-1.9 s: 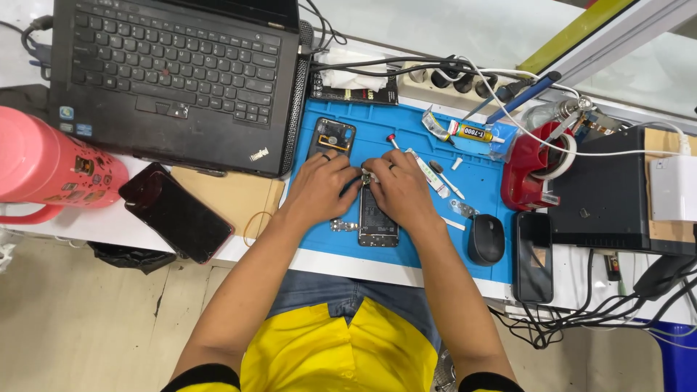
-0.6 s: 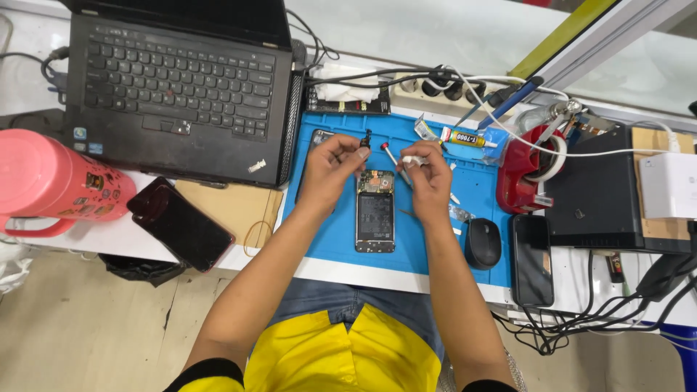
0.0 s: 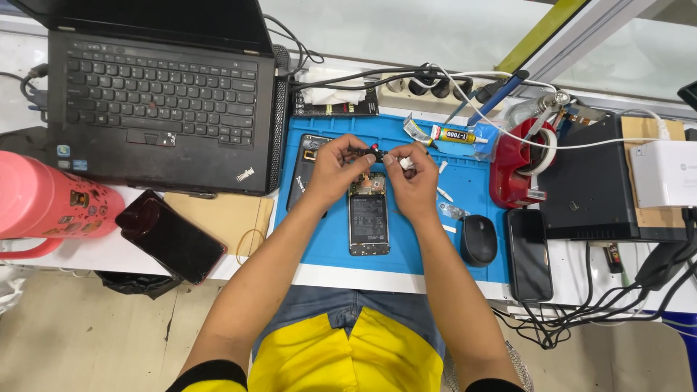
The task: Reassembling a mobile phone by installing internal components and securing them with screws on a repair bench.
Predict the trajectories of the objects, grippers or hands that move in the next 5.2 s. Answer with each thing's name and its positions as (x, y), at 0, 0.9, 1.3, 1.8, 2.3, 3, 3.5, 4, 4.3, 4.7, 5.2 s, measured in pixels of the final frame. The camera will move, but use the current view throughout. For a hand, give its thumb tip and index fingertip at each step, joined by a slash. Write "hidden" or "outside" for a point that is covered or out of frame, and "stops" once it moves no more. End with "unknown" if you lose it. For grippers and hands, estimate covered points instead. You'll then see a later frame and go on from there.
crumpled white tissue: (405, 163) (398, 166) (401, 168) (403, 165) (404, 167) (402, 167) (410, 164) (397, 170) (400, 169) (400, 170) (452, 156)
small black phone cover piece: (366, 154) (362, 157) (367, 154) (367, 156) (364, 149) (370, 157) (366, 150) (368, 155) (365, 158) (366, 158) (343, 135)
left hand: (372, 156)/(371, 155) (371, 152)/(375, 145) (374, 154)/(378, 147) (373, 156)/(378, 148) (366, 148)/(369, 143) (376, 155)/(381, 149) (368, 147)/(371, 143) (372, 154)/(377, 149) (372, 154)/(377, 149) (372, 154)/(378, 149) (342, 134)/(346, 129)
right hand: (390, 152)/(387, 157) (383, 156)/(383, 154) (390, 157)/(386, 155) (389, 153)/(389, 153) (395, 155)/(391, 155) (391, 154)/(389, 154) (399, 151)/(395, 150) (385, 157)/(383, 156) (388, 156)/(385, 155) (387, 157)/(385, 156) (441, 146)/(440, 144)

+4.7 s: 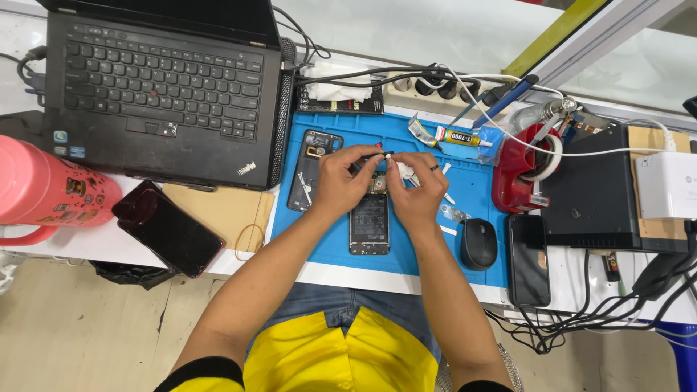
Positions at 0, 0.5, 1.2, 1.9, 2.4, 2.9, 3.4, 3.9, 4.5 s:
red-capped precision screwdriver: (391, 167) (391, 167) (391, 167) (391, 167) (391, 167) (385, 155) (423, 188) (418, 209) (411, 208)
crumpled white tissue: (404, 170) (458, 158) (480, 192) (476, 187) stops
small black phone cover piece: (371, 157) (349, 132) (310, 170) (345, 217) (371, 251) (373, 242) (372, 232) (376, 222) (376, 222)
opened phone body with battery: (369, 213) (369, 213) (369, 213) (369, 213) (369, 213) (369, 206) (368, 196) (370, 186) (370, 186)
metal tweezers: (448, 230) (448, 230) (448, 230) (414, 216) (423, 221) hidden hidden hidden (459, 322)
left hand: (378, 154)/(384, 148) (348, 132)/(352, 127) (313, 170)/(320, 166) (351, 218)/(354, 206) (370, 251)/(371, 228) (372, 249)/(370, 227) (368, 237)/(366, 218) (373, 225)/(370, 208) (367, 226)/(368, 209)
right hand: (393, 156)/(391, 156) (447, 148)/(447, 145) (467, 183)/(471, 174) (420, 221)/(420, 216) (433, 228)/(433, 222) (393, 169)/(389, 148) (419, 188)/(426, 182) (416, 200)/(443, 186) (410, 201)/(433, 185)

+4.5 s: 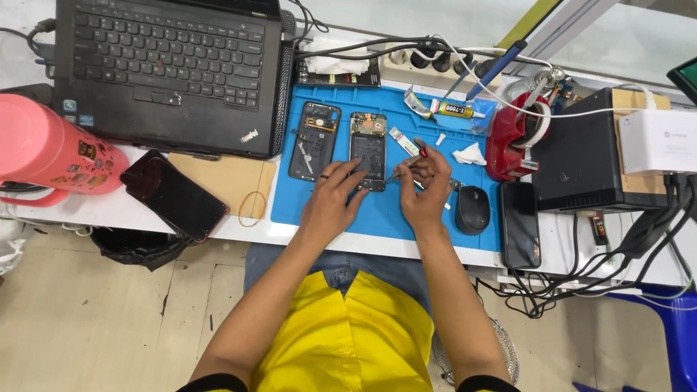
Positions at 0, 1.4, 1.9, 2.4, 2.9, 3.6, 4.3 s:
right hand: (406, 164)/(428, 146) (404, 172)/(416, 158) (398, 171)/(417, 160) (404, 173)/(414, 158) (405, 170)/(418, 155) (417, 166)/(440, 147) (416, 159)/(443, 138)

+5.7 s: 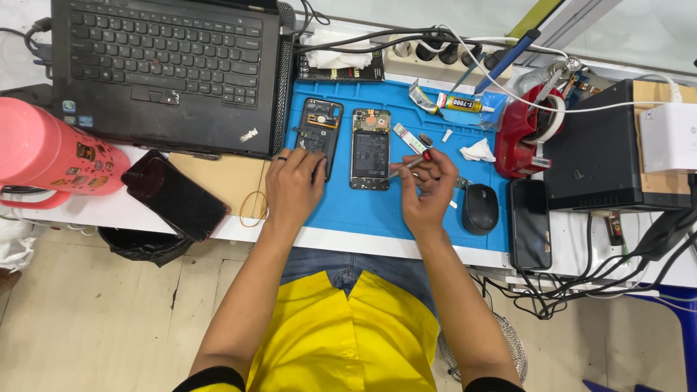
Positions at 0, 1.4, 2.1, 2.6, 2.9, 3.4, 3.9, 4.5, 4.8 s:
red-capped precision screwdriver: (409, 164) (383, 170) (387, 167) (387, 170) (389, 167) (388, 168) (407, 157) (401, 157) (399, 159)
left hand: (320, 161)/(322, 158) (361, 190)/(363, 187) (361, 189)/(361, 187) (360, 189)/(360, 188) (361, 189)/(362, 187) (360, 189)/(361, 187) (362, 189)/(361, 188) (361, 189)/(362, 187) (365, 190)/(363, 180)
right hand: (405, 169)/(433, 150) (382, 170)/(391, 154) (389, 171)/(397, 155) (386, 170)/(401, 155) (390, 171)/(404, 155) (385, 171)/(403, 152) (406, 159)/(433, 135) (401, 160)/(425, 134) (399, 159)/(425, 135)

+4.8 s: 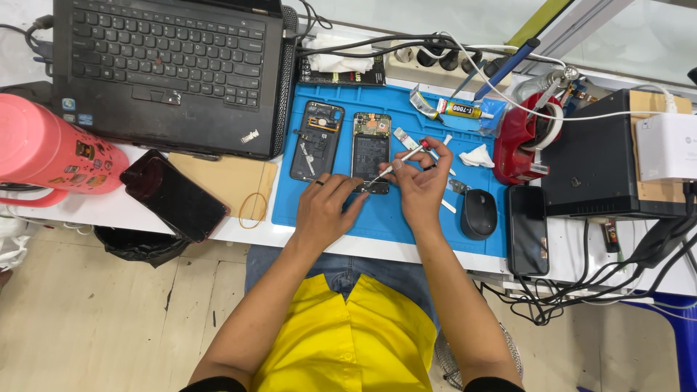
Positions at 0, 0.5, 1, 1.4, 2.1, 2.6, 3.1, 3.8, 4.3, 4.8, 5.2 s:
red-capped precision screwdriver: (399, 162) (397, 166) (408, 163) (388, 171) (367, 168) (368, 174) (368, 174) (374, 173) (382, 165) (392, 158) (388, 158)
left hand: (366, 193)/(363, 183) (356, 187)/(357, 185) (317, 164)/(320, 159) (353, 189)/(351, 179) (353, 189)/(351, 185) stops
right hand: (399, 162)/(425, 139) (389, 166)/(422, 144) (400, 166)/(430, 147) (384, 175)/(408, 157) (371, 172)/(373, 152) (367, 177)/(375, 161) (372, 177)/(375, 161) (373, 176)/(384, 160) (380, 170)/(396, 147) (391, 158)/(413, 136) (389, 162)/(409, 132)

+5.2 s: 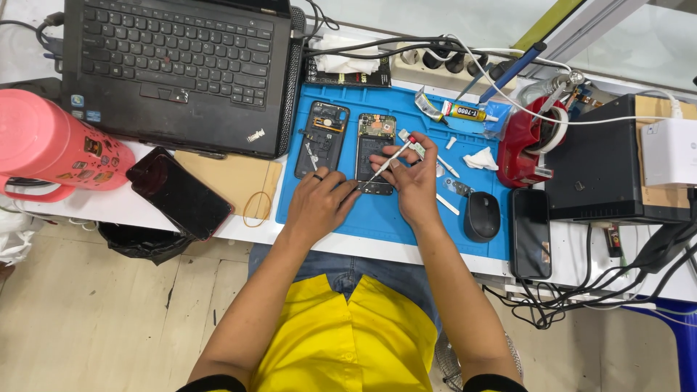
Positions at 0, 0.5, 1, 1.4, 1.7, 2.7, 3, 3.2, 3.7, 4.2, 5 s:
red-capped precision screwdriver: (392, 159) (386, 163) (382, 167) (393, 163) (403, 160) (374, 174) (362, 172) (353, 170) (358, 168) (362, 166) (371, 162)
left hand: (357, 191)/(356, 185) (355, 188)/(355, 184) (350, 185)/(350, 184) (343, 180)/(344, 181) (321, 165)/(324, 160) (354, 189)/(350, 186) stops
right hand: (393, 163)/(413, 134) (384, 168)/(408, 137) (379, 171)/(404, 146) (395, 164)/(424, 144) (402, 160)/(432, 142) (370, 175)/(383, 160) (359, 174)/(364, 155) (355, 175)/(346, 155) (356, 174)/(357, 152) (361, 175)/(365, 148) (371, 170)/(380, 140)

